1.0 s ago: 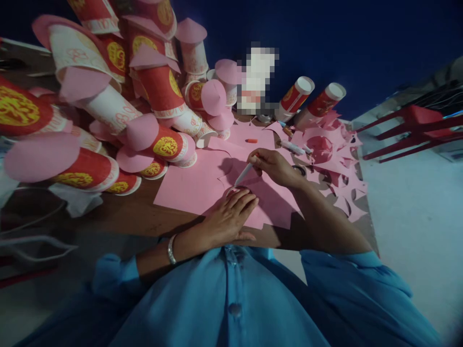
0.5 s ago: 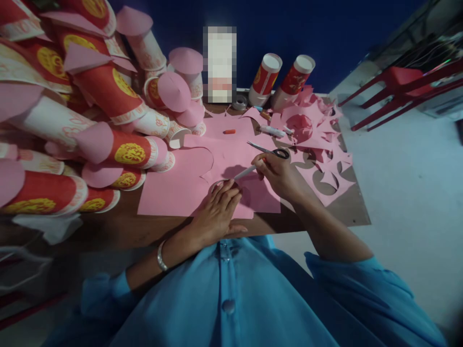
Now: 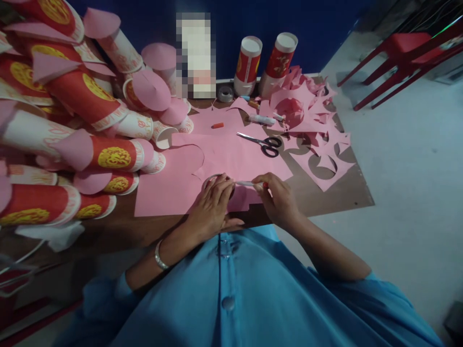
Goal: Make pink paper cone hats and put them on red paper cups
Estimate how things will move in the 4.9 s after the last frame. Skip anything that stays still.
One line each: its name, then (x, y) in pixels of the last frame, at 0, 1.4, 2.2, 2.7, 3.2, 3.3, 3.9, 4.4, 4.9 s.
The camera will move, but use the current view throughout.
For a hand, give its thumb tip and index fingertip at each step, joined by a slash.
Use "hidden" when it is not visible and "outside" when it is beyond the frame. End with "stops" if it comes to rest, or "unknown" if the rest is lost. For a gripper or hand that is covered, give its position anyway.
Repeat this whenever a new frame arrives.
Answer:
white marker pen: (248, 184) (268, 205) (272, 192) (260, 216) (240, 223) (235, 222) (236, 216) (253, 211) (278, 203)
left hand: (245, 224)/(237, 183) (237, 213)/(238, 184) (218, 197)/(236, 187) stops
right hand: (257, 185)/(251, 185) (275, 226)/(269, 223) (284, 194)/(282, 191) (265, 220)/(264, 216) (242, 232)/(239, 227) (236, 231)/(234, 227) (242, 225)/(237, 222) (257, 215)/(254, 213) (287, 207)/(287, 203)

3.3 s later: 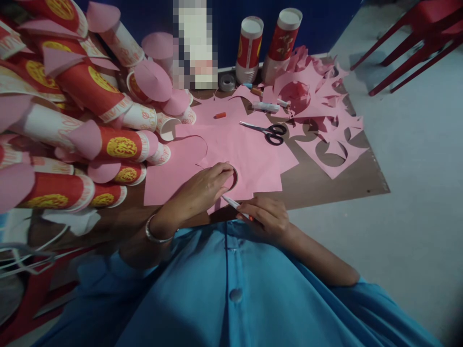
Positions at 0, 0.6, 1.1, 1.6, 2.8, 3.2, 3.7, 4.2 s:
white marker pen: (237, 207) (239, 202) (255, 197) (281, 188) (275, 183) (276, 181) (163, 176) (181, 186)
left hand: (224, 186)/(235, 177) (224, 186)/(235, 176) (223, 185)/(235, 176) (221, 185)/(235, 178) (226, 184)/(238, 177) (229, 183)/(238, 172) (181, 176)/(178, 171) (186, 184)/(186, 181)
right hand: (239, 217)/(236, 212) (245, 211)/(240, 208) (259, 201)/(256, 199) (290, 191)/(290, 188) (282, 185)/(282, 181) (281, 183)/(282, 178) (218, 188)/(200, 153) (224, 190)/(210, 167)

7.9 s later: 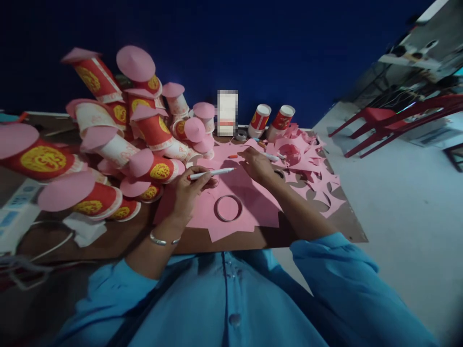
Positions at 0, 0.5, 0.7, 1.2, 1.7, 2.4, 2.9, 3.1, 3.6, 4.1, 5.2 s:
white marker pen: (211, 173) (207, 166) (213, 169) (218, 171) (221, 177) (262, 158) stops
red marker cap: (233, 157) (239, 158) (243, 164) (242, 171) (241, 175) (276, 161) stops
thin tape roll ring: (228, 208) (228, 208) (228, 208) (228, 208) (228, 208) (228, 208) (231, 204) (228, 194) (204, 206) (218, 200) hidden
black-handled scissors: (278, 174) (278, 174) (278, 174) (278, 174) (278, 174) (278, 174) (278, 174) (265, 174) (267, 180) (271, 178) hidden
left hand: (213, 173)/(206, 172) (208, 169)/(203, 170) (215, 172)/(210, 171) (219, 175)/(214, 174) (223, 182)/(218, 180) (234, 205)/(233, 183) (235, 218)/(239, 192) (235, 208)/(234, 182) (212, 215)/(208, 190) (224, 210)/(222, 185) (217, 203)/(213, 191)
right hand: (241, 163)/(235, 157) (236, 156)/(235, 157) (244, 163)/(245, 158) (245, 171)/(246, 168) (241, 176)/(245, 175) (271, 160)/(271, 160) (269, 178)/(265, 173) (271, 176)/(266, 175) (272, 173)/(269, 174) (266, 178)/(263, 180) (279, 172)/(282, 173)

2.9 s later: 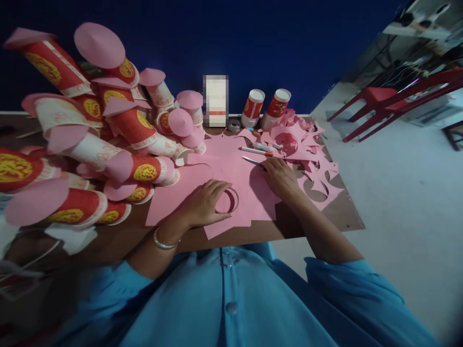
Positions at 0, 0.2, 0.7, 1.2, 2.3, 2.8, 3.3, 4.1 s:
thin tape roll ring: (226, 200) (222, 191) (198, 205) (212, 197) hidden (283, 161) stops
black-handled scissors: (260, 165) (261, 167) (264, 173) (268, 173) hidden (282, 180) (249, 199) (266, 206)
left hand: (230, 215)/(234, 187) (229, 204)/(227, 178) (206, 214)/(200, 188) (218, 207)/(214, 182) (212, 200)/(206, 187) (220, 187)/(216, 184) (230, 190)/(220, 189) (233, 197)/(217, 204)
right hand: (265, 170)/(260, 165) (267, 168)/(262, 167) (268, 165)/(265, 166) (260, 171)/(258, 173) (275, 163)/(278, 164) (276, 176)/(268, 167) (251, 196)/(249, 189) (280, 198)/(256, 192)

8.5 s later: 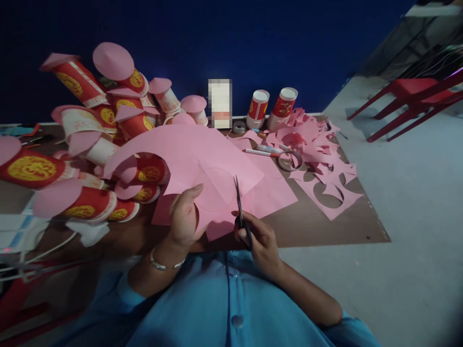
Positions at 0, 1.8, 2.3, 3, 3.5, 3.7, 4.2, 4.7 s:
black-handled scissors: (240, 212) (248, 215) (250, 215) (251, 219) stops
pink paper sheet with curved cutout: (205, 166) (212, 169) (224, 174) (226, 175) (227, 175) (229, 177) (231, 179) (232, 180)
left hand: (200, 183)/(203, 188) (211, 181)/(206, 185) (225, 196)/(192, 205) (225, 198)/(192, 205) (219, 200)/(188, 205) (223, 198)/(191, 203) stops
right hand: (238, 228)/(228, 218) (247, 230)/(238, 222) (250, 232)/(240, 224) (251, 236)/(241, 227) (251, 239)/(242, 230) (252, 241)/(243, 231) (252, 241)/(244, 227) (253, 240)/(243, 227)

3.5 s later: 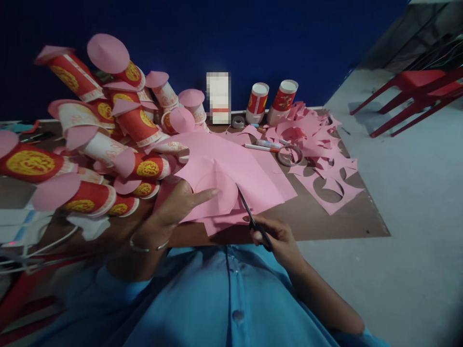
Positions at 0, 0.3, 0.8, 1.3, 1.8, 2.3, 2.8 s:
pink paper sheet with curved cutout: (225, 170) (227, 171) (229, 173) (230, 174) (232, 178) hidden hidden
right hand: (249, 233)/(240, 224) (250, 234)/(241, 225) (250, 234)/(242, 221) (251, 233)/(241, 221) (254, 234)/(244, 228) (254, 234)/(253, 238) (258, 234)/(245, 226)

